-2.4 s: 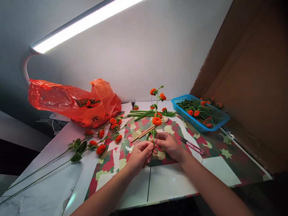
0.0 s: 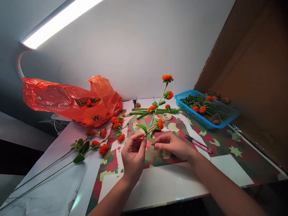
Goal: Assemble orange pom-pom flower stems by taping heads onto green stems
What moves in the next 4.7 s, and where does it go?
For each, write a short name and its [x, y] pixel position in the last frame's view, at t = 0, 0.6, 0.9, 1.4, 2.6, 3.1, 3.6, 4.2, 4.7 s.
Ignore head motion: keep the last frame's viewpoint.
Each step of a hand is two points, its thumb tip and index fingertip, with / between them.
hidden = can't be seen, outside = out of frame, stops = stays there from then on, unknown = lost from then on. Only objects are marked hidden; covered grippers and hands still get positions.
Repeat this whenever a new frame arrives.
orange pom-pom flower stem with leaves: [151, 124] [152, 125] [151, 124] [152, 124] [153, 125] [150, 123] [151, 127] [153, 125] [157, 128]
left hand: [146, 139]/[144, 135] [146, 141]/[145, 138] [145, 140]/[144, 137] [147, 139]/[145, 138] [149, 138]/[147, 138] [146, 137]/[144, 138] [149, 139]/[147, 142] [151, 139]/[150, 143] [151, 143]/[148, 149]
right hand: [155, 142]/[154, 145] [159, 127]/[159, 130] [155, 129]/[156, 131] [155, 132]/[154, 129] [150, 135]/[153, 132] [147, 138]/[147, 136] [148, 140]/[149, 141] [150, 138]/[150, 137] [152, 142]/[155, 146]

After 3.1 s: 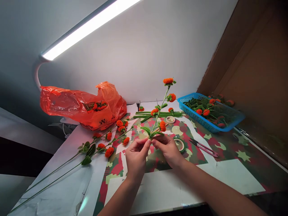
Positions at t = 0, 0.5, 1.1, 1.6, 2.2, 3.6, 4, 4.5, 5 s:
orange pom-pom flower stem with leaves: [154, 127] [156, 130] [157, 128] [161, 131] [157, 129] [158, 131] [158, 126] [158, 125] [159, 130]
left hand: [151, 140]/[149, 141] [154, 142]/[152, 145] [155, 142]/[154, 146] [156, 146]/[153, 152] [157, 142]/[156, 148] [154, 145]/[155, 153] [158, 141]/[158, 148] [153, 140]/[154, 145] [154, 145]/[154, 152]
right hand: [152, 141]/[152, 139] [153, 143]/[154, 144] [155, 141]/[154, 140] [157, 145]/[160, 149] [156, 138]/[158, 142] [159, 140]/[157, 142] [157, 137]/[157, 141] [158, 138]/[157, 142] [156, 144]/[154, 143]

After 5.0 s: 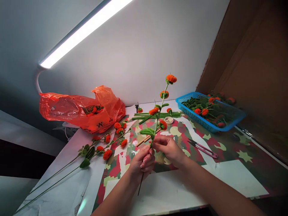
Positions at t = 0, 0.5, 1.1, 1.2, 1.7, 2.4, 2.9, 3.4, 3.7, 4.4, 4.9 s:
orange pom-pom flower stem with leaves: [155, 131] [154, 131] [153, 130] [153, 131] [153, 133] [149, 142] [152, 137] [149, 136] [150, 136] [146, 135] [147, 138]
left hand: [149, 147]/[150, 154] [150, 147]/[149, 154] [145, 140]/[146, 129] [145, 140]/[150, 133] [148, 145]/[150, 138] [154, 141]/[156, 142] [153, 144]/[153, 141] [149, 138]/[151, 138] [150, 140]/[153, 144] [149, 138]/[150, 138] [149, 144]/[152, 149]
right hand: [150, 146]/[150, 145] [153, 144]/[151, 147] [152, 145]/[155, 149] [152, 145]/[155, 149] [152, 145]/[154, 149] [154, 157]/[153, 156] [152, 148]/[147, 143] [154, 141]/[155, 149] [154, 147]/[153, 152] [152, 144]/[155, 151] [155, 153]/[152, 149]

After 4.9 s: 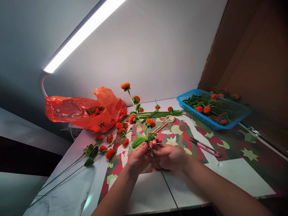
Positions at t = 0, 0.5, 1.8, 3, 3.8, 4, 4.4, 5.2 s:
orange pom-pom flower stem with leaves: [147, 137] [150, 136] [142, 126] [145, 133] [144, 131] [143, 131] [143, 131] [144, 102]
green floral tape roll: [166, 158] [166, 158] [166, 158] [166, 158] [166, 158] [166, 158] [166, 158] [171, 166]
left hand: [148, 143]/[152, 148] [152, 139]/[152, 140] [152, 138]/[152, 138] unknown
right hand: [154, 152]/[152, 148] [150, 143]/[151, 149] [153, 138]/[153, 142] [153, 145]/[151, 148] [152, 147]/[152, 140] [152, 147]/[149, 146] [151, 152]/[148, 149] [165, 136]/[164, 148]

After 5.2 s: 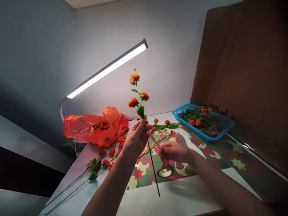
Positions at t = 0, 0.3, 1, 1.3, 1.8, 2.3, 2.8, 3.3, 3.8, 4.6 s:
orange pom-pom flower stem with leaves: [144, 122] [150, 120] [138, 134] [135, 135] [139, 124] [147, 119] [150, 125] [151, 125] [148, 128] [139, 132]
green floral tape roll: [165, 172] [180, 163] [200, 167] [185, 161] stops
left hand: [144, 120]/[145, 123] [150, 118]/[150, 121] [140, 132]/[140, 134] [142, 137]/[142, 138] [152, 133]/[153, 135] [151, 127]/[151, 129] [152, 130]/[153, 133] [154, 131]/[154, 134] [153, 135]/[154, 137] unknown
right hand: [161, 148]/[160, 159] [171, 166]/[164, 159] [194, 166]/[186, 165] [181, 153]/[172, 146] [158, 148]/[159, 138] [158, 132]/[154, 133] [160, 132]/[157, 134] [157, 135]/[156, 137] [156, 140]/[157, 143] [152, 143]/[152, 146]

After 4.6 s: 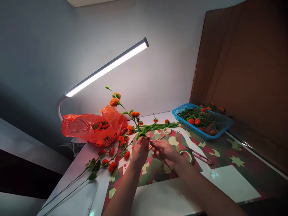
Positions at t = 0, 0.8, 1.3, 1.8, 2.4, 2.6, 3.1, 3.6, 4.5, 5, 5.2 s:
orange pom-pom flower stem with leaves: [140, 131] [143, 133] [142, 131] [148, 130] [142, 131] [142, 130] [146, 127] [144, 128] [146, 129] stops
right hand: [152, 142]/[152, 145] [154, 142]/[153, 147] [155, 142]/[155, 146] [156, 142]/[157, 147] [155, 143]/[153, 145] [155, 143]/[154, 144] [154, 144]/[153, 146] [154, 144]/[154, 145] [157, 144]/[157, 139] [152, 146]/[153, 146] [152, 146]/[153, 148]

